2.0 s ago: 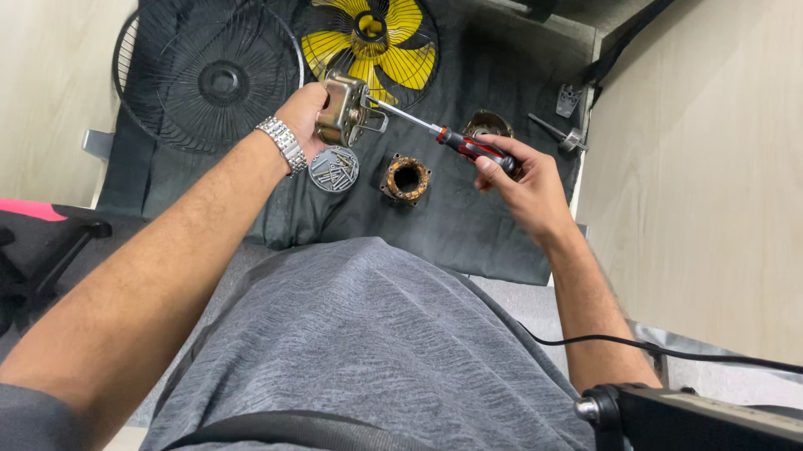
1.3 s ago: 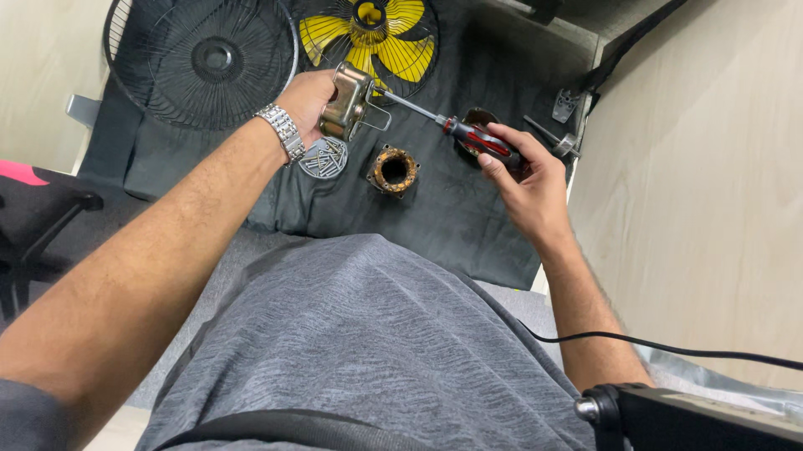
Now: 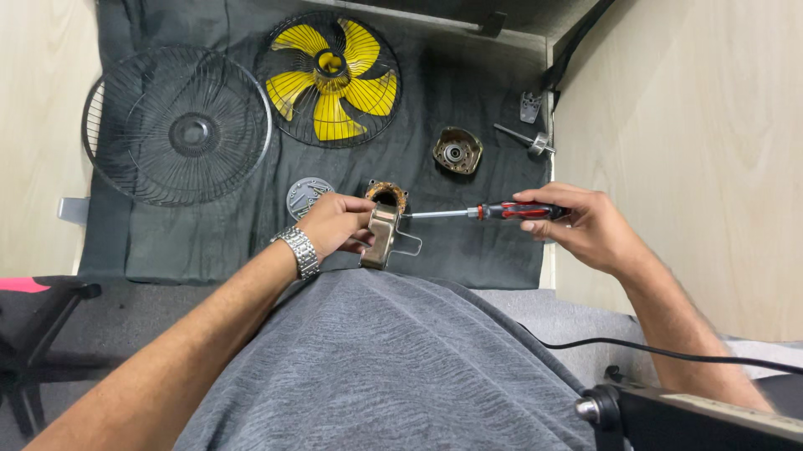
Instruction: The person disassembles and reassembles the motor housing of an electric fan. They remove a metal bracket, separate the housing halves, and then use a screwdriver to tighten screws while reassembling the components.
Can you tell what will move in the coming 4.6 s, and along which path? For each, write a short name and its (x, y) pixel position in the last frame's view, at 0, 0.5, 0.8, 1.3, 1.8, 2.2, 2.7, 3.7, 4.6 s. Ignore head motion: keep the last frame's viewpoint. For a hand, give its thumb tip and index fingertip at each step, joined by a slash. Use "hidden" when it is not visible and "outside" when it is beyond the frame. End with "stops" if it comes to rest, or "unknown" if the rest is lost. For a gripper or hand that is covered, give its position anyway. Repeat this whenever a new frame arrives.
red and black screwdriver: (489, 212) (481, 212) (484, 222) (482, 229) (484, 219) (481, 230) (480, 225) (476, 219) (469, 214)
left hand: (376, 216)/(389, 214) (369, 227)/(382, 220) (374, 224)/(383, 220) (379, 227)/(385, 225) (371, 237)/(375, 232) (377, 226)/(382, 224) (374, 231)/(380, 226) (365, 230)/(376, 226) (363, 225)/(371, 223)
right hand: (524, 229)/(516, 201) (520, 226)/(506, 196) (517, 226)/(508, 222) (515, 221)/(506, 245) (512, 235)/(497, 208) (513, 225)/(508, 249) (503, 242)/(495, 220) (513, 215)/(511, 226) (508, 225)/(507, 209)

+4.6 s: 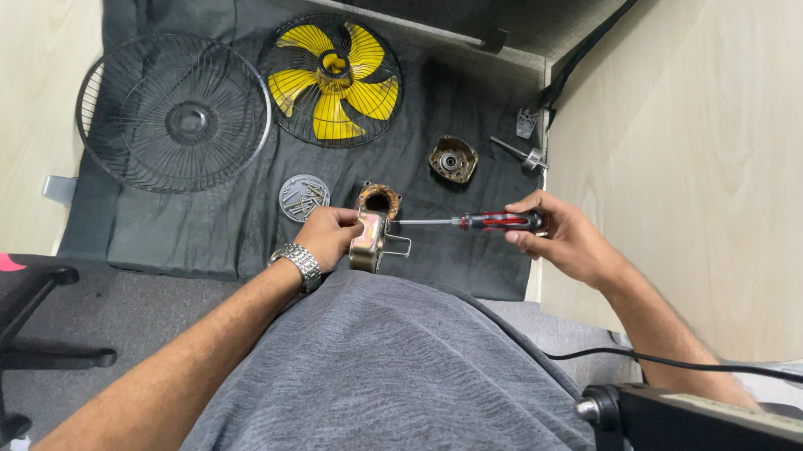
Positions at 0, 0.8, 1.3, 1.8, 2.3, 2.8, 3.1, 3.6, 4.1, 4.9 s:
red and black screwdriver: (470, 222) (477, 226) (467, 225) (459, 224) (458, 216) (462, 213) (461, 210) (458, 201) (461, 206) (470, 200)
metal motor housing half with bracket: (369, 241) (376, 242) (369, 242) (362, 241) (360, 240) (361, 231) (359, 232) (350, 234) (355, 233) (361, 221)
left hand: (363, 226)/(371, 225) (370, 229)/(379, 226) (367, 228)/(373, 227) (360, 226)/(366, 225) (356, 227)/(364, 225) (355, 221)/(368, 213) (350, 222)/(363, 213) (346, 221)/(357, 216) (349, 220)/(360, 212) (345, 216)/(364, 204)
right hand: (508, 235)/(508, 219) (510, 243)/(507, 222) (502, 198)/(508, 238) (502, 202)/(508, 234) (507, 207)/(500, 212) (508, 211)/(508, 226) (500, 218)/(497, 201) (500, 212)/(493, 196) (503, 188)/(498, 206) (513, 214)/(509, 187)

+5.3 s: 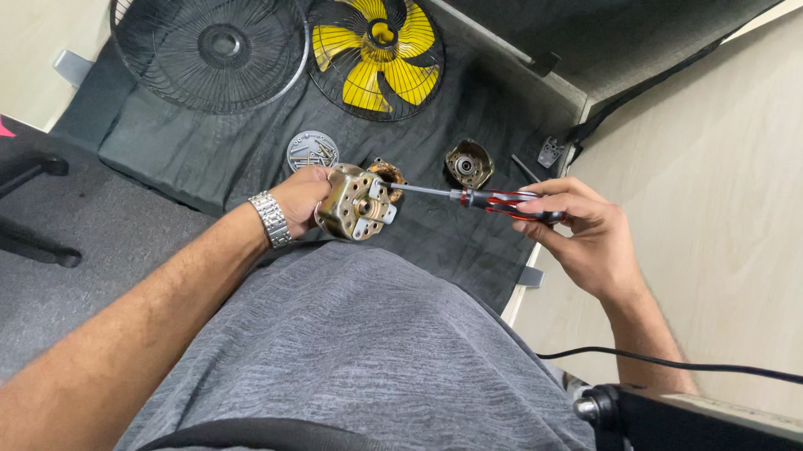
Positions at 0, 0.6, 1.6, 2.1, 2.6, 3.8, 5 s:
metal motor housing half with bracket: (356, 203) (348, 206) (349, 202) (349, 203) (345, 204) stops
right hand: (522, 226)/(518, 207) (512, 223)/(507, 203) (517, 207)/(513, 211) (514, 223)/(523, 215) (513, 217)/(523, 213) (518, 230)/(530, 198) (523, 203)/(523, 224)

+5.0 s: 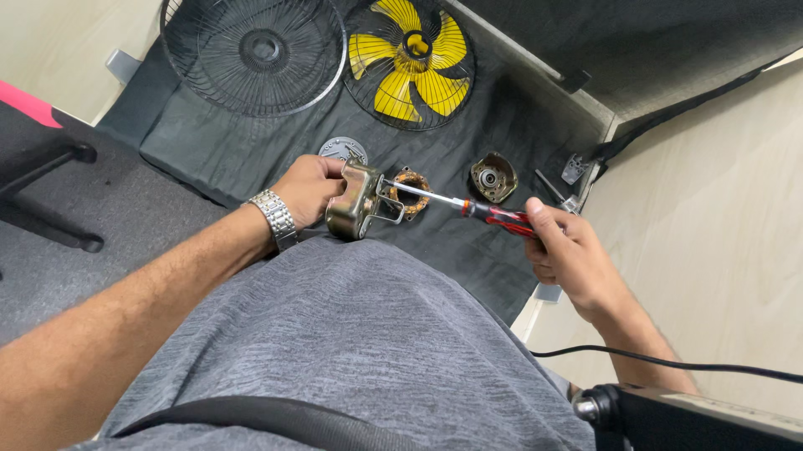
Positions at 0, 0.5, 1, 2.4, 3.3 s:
right hand: (537, 208)/(535, 230) (529, 206)/(535, 208) (528, 193)/(527, 206) (525, 203)/(526, 225) (532, 235)/(532, 204)

